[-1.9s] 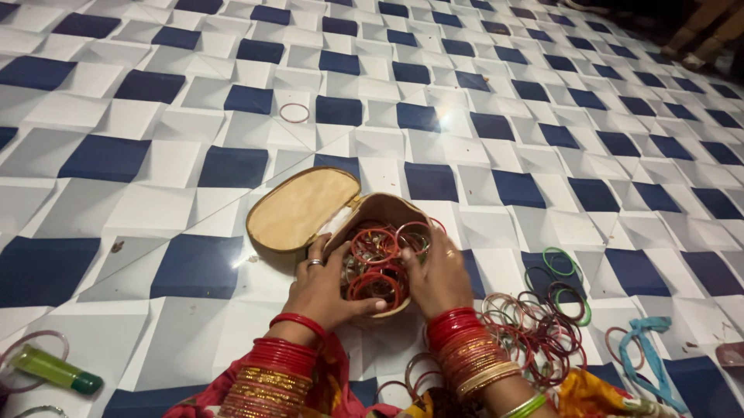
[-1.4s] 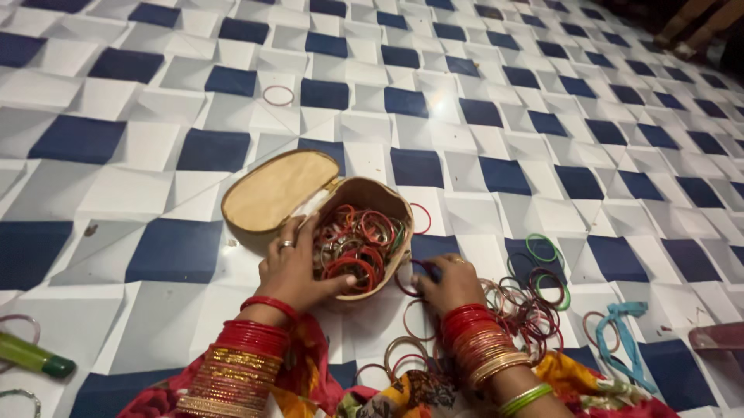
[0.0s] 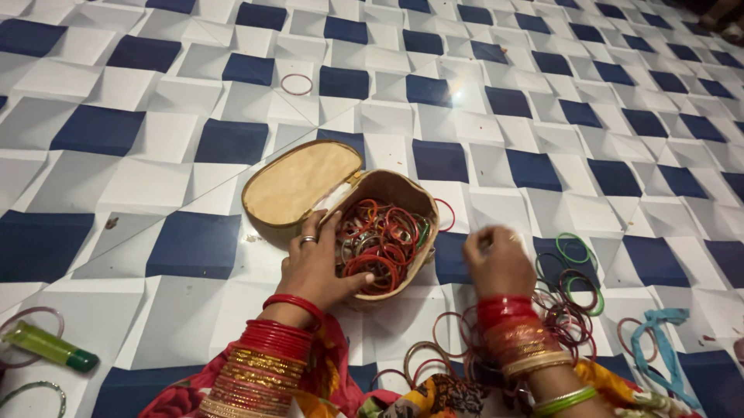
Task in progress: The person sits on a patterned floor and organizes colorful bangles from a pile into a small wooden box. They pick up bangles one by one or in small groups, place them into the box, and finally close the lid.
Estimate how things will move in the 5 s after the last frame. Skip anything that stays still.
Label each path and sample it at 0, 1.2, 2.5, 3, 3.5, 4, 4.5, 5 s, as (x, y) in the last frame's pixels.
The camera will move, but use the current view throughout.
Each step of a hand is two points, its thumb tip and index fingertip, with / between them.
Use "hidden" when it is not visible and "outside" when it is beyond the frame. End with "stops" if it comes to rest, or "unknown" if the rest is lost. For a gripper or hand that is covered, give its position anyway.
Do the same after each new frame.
tan box with hinged lid: (382, 236) (375, 249) (389, 242) (393, 238) (392, 239) (396, 239) (399, 240) (404, 238)
thin maroon bangle: (451, 334) (486, 303) hidden hidden hidden hidden hidden hidden
bunch of bronze bangles: (427, 362) (427, 362) (433, 246) (404, 262) (404, 262) hidden hidden hidden
thin reddish-brown bangle: hidden hidden (450, 317) (452, 320) (440, 251) hidden hidden hidden
thin red bangle: hidden hidden hidden hidden hidden (488, 341) (461, 253) hidden
left hand: (368, 282)/(333, 212) (367, 309)/(329, 235) (389, 315)/(343, 227) (387, 313)/(347, 223) (389, 314)/(350, 228) (391, 297)/(363, 229) (391, 299)/(362, 230) (396, 302)/(369, 231)
right hand: (471, 233)/(481, 240) (484, 277)/(494, 279) (448, 234)/(455, 233) (460, 303)/(471, 301) (449, 238)/(459, 244) (493, 324)/(501, 317) (463, 234)/(471, 232) (491, 297)/(504, 303)

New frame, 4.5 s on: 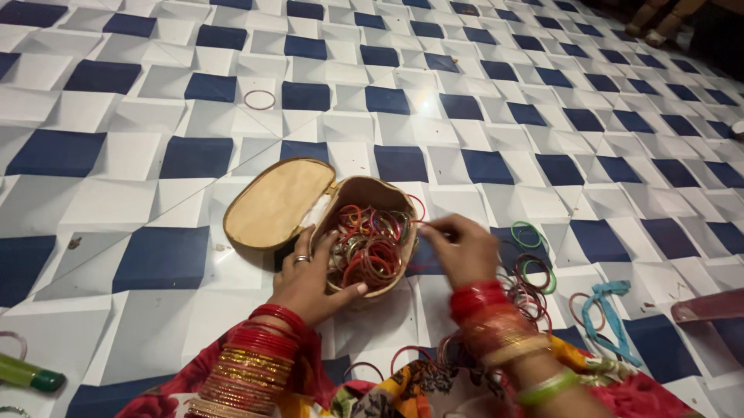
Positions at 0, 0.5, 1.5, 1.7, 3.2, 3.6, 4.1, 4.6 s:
shiny gold bangle: hidden hidden hidden hidden hidden (420, 233) (405, 222) (351, 219)
right hand: (423, 228)/(431, 225) (455, 285)/(468, 290) (437, 262)/(445, 260) (470, 295)/(482, 291) (442, 285)/(445, 281) (429, 235)/(434, 228) (413, 219)/(414, 210) (344, 217)/(347, 208)

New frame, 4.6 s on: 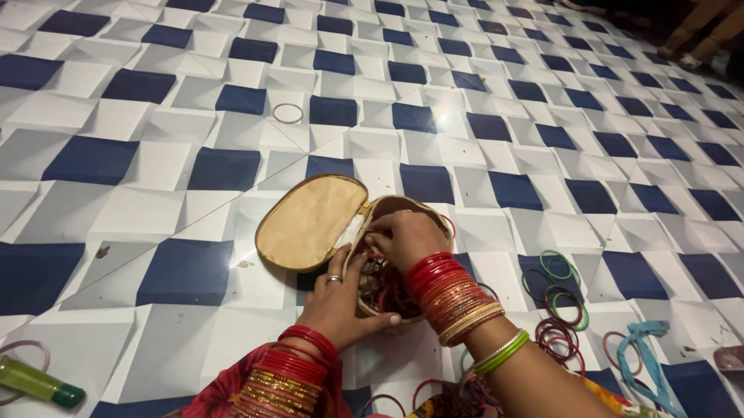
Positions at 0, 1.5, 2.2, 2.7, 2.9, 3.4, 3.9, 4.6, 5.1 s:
shiny gold bangle: (374, 242) (389, 261) (389, 261) (389, 261) hidden hidden hidden hidden hidden
pinkish red bangle: hidden (481, 312) (394, 251) (394, 251) hidden hidden hidden hidden hidden
thin dark green bangle: hidden (470, 320) (468, 317) (454, 251) hidden hidden hidden hidden hidden
left hand: (395, 327)/(358, 254) (393, 326)/(358, 257) (393, 325)/(359, 253) (391, 324)/(358, 255) (395, 325)/(360, 253) (385, 303)/(361, 257) (387, 309)/(360, 255) (379, 316)/(360, 257) (381, 319)/(359, 253)
right hand: (368, 240)/(371, 230) (476, 322)/(486, 321) (459, 302)/(466, 297) (448, 276)/(455, 275) (400, 266)/(407, 262) (478, 353)/(479, 341) (458, 244)/(467, 232) (461, 352)/(468, 346) (426, 264)/(431, 258)

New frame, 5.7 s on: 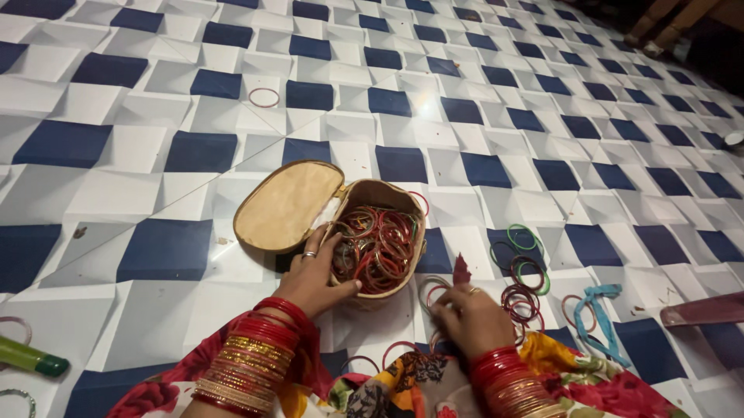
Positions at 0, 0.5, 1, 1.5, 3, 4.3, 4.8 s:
thin brown bangle: (435, 294) (364, 238) hidden hidden hidden hidden hidden
thin pink bangle: hidden hidden (441, 292) (390, 230) hidden hidden hidden
right hand: (433, 309)/(442, 305) (374, 242)/(380, 235) (436, 305)/(445, 301) (382, 238)/(390, 225) (453, 333)/(458, 325) (429, 231)/(439, 230) (429, 282)/(436, 277)

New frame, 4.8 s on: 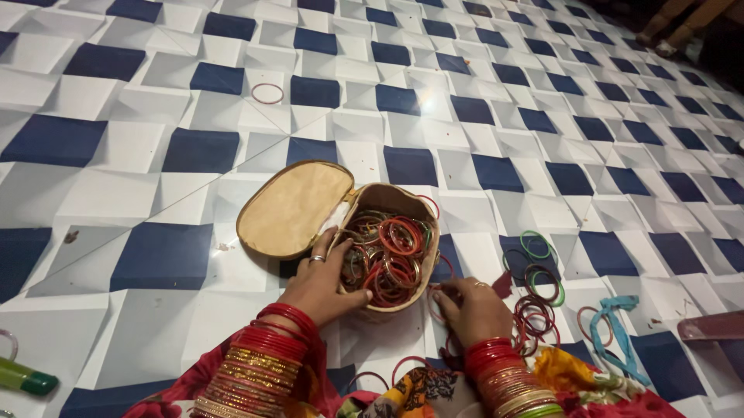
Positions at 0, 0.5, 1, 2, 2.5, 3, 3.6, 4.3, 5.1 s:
tan box with hinged lid: (386, 247) (385, 248) (382, 247) (385, 246) (386, 247) (383, 248) (380, 254) (372, 266) (381, 262)
bright red bangle: (437, 271) (460, 283) (401, 234) hidden hidden hidden hidden hidden hidden
red bangle: (410, 372) (410, 372) (410, 372) (410, 372) (410, 372) (410, 372) (411, 360) (415, 286) hidden
left hand: (367, 299)/(346, 238) (367, 299)/(345, 238) (366, 300)/(344, 240) (366, 300)/(346, 241) (364, 299)/(347, 243) (365, 303)/(345, 242) (354, 309)/(345, 248) (348, 323)/(330, 269) (353, 305)/(337, 253)
right hand: (438, 293)/(446, 287) (472, 284)/(480, 282) (423, 235)/(431, 236) (385, 255)/(390, 246) (470, 315)/(477, 312) (403, 233)/(411, 228) (415, 349)/(418, 343) (425, 282)/(434, 277) (485, 301)/(489, 303)

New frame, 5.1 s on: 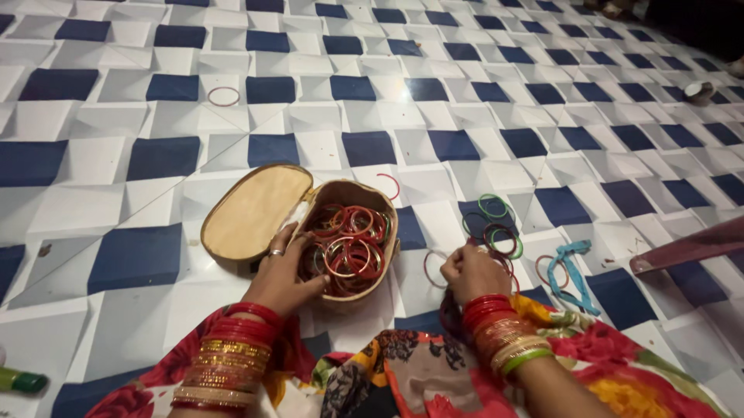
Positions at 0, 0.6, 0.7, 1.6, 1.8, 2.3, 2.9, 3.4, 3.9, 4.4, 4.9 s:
tan box with hinged lid: (346, 240) (349, 239) (351, 239) (357, 236) (358, 235) (360, 236) (333, 227) (333, 217) (331, 222) (362, 222) (368, 224)
thin dark bangle: hidden hidden hidden hidden (416, 256) (427, 255) (358, 231) hidden hidden hidden hidden
broken red bangle: (387, 187) (387, 187) (387, 187) (387, 187) (387, 187) (387, 187) (387, 187) (398, 195) (356, 214) hidden hidden
dark green bangle: (475, 223) (475, 223) (475, 223) (475, 223) (475, 223) (475, 223) (475, 223) (475, 223) (475, 223) (475, 223) (445, 250)
light green bangle: (493, 206) (493, 206) (493, 206) (493, 206) (493, 206) (493, 206) (493, 206) (493, 206) (493, 206) (489, 205) (460, 224)
left hand: (324, 282)/(305, 237) (334, 285)/(316, 235) (337, 285)/(318, 237) (342, 282)/(324, 232) (342, 281)/(323, 231) (341, 279)/(323, 233) (315, 266)/(285, 226) (315, 256)/(285, 213) (322, 267)/(296, 218) (352, 266)/(333, 219) (355, 265)/(335, 221)
right hand: (447, 263)/(452, 265) (461, 281)/(471, 284) (470, 307)/(483, 301) (382, 235)/(390, 221) (422, 246)/(437, 235) (429, 266)/(436, 264) (367, 227)/(374, 222) (394, 210)/(400, 211) (356, 222)/(367, 214) (484, 220)/(496, 208) (451, 221)/(455, 220)

